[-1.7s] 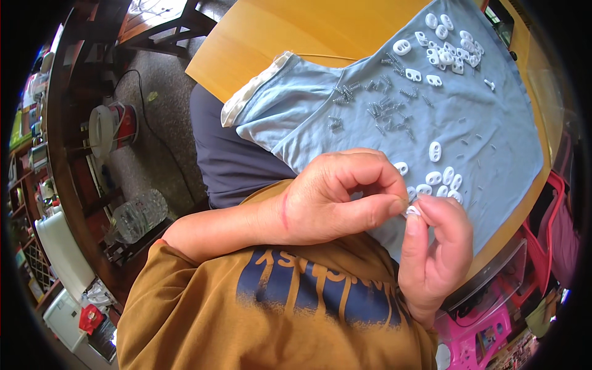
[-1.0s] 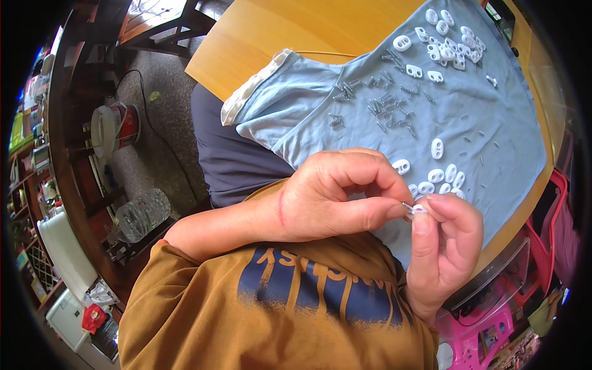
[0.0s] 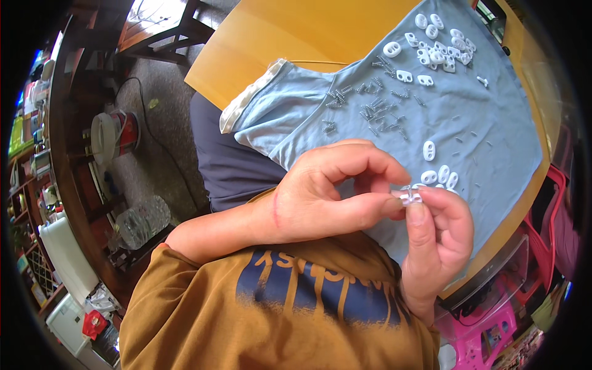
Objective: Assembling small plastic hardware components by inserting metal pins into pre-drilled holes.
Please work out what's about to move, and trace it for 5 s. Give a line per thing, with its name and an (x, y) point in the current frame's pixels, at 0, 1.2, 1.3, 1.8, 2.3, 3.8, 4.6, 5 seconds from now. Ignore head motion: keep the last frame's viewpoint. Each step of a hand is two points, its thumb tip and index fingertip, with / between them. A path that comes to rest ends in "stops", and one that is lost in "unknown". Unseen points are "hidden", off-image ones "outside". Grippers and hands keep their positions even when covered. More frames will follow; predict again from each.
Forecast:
flat white two-hole plastic insert: (410, 197) (404, 204) (406, 207) (395, 189) (382, 190) (399, 205) (398, 204) (403, 200)
small metal spring: (410, 192) (412, 206) (411, 204) (407, 192) (397, 186) (412, 206) (410, 203) hidden
white oval cord-lock shell: (428, 150) (428, 150) (428, 150) (428, 150) (430, 153) (423, 197) (423, 198) (415, 194)
left hand: (383, 206)/(396, 187) (395, 213)/(394, 206) (396, 213)/(395, 207) (383, 197)/(386, 193) (371, 189)/(373, 187) (393, 210)/(388, 206) (389, 207)/(383, 204) (393, 205)/(391, 202)
right hand: (414, 207)/(423, 190) (412, 216)/(415, 202) (412, 215)/(415, 205) (418, 203)/(430, 180) (433, 161)/(442, 148) (436, 204)/(431, 179) (431, 203)/(431, 180) (422, 203)/(425, 177)

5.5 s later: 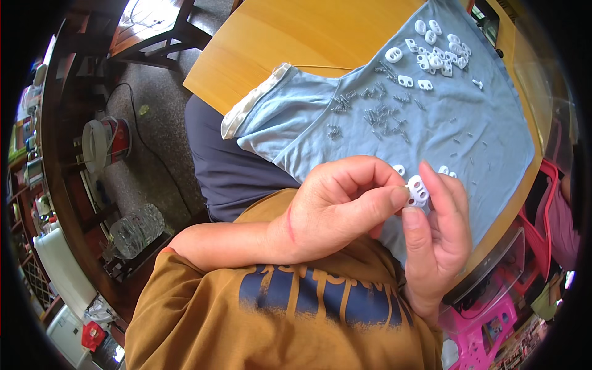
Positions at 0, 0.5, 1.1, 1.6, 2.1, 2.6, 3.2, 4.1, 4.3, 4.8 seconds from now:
flat white two-hole plastic insert: (412, 198) (411, 198) (414, 196) (413, 200) (416, 204) (415, 205) (414, 211) (428, 212) (428, 210) (428, 222)
white oval cord-lock shell: (418, 189) (420, 192) (421, 188) (421, 192) (424, 197) (421, 199) (419, 206) (431, 205) (433, 201) (434, 214)
left hand: (402, 195)/(402, 200) (399, 194)/(401, 198) (398, 200)/(405, 199) (397, 209)/(403, 200) (394, 209)/(417, 179) (396, 215)/(412, 178) (396, 222)/(410, 186) (402, 219)/(418, 185) (407, 219)/(424, 178) (406, 231)/(426, 195)
right hand: (417, 204)/(424, 169) (416, 206)/(427, 171) (415, 201)/(432, 160) (412, 207)/(429, 164) (417, 211)/(429, 167) (415, 214)/(428, 166) (421, 222)/(425, 175) (442, 232)/(427, 180) (444, 233)/(430, 175) (445, 237)/(434, 183)

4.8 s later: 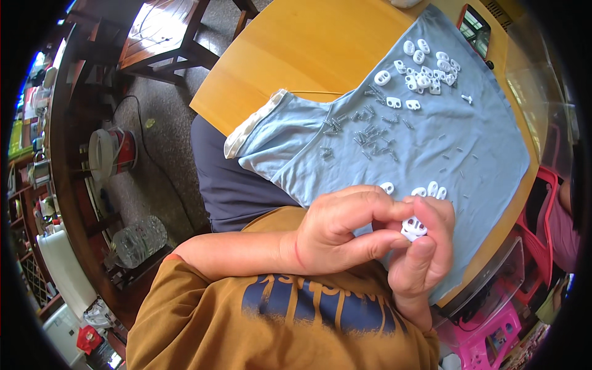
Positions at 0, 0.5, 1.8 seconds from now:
left hand: (392, 243)/(410, 209) (397, 252)/(404, 229) unknown
right hand: (426, 247)/(415, 197) (418, 256)/(415, 215) (382, 234)/(389, 220)

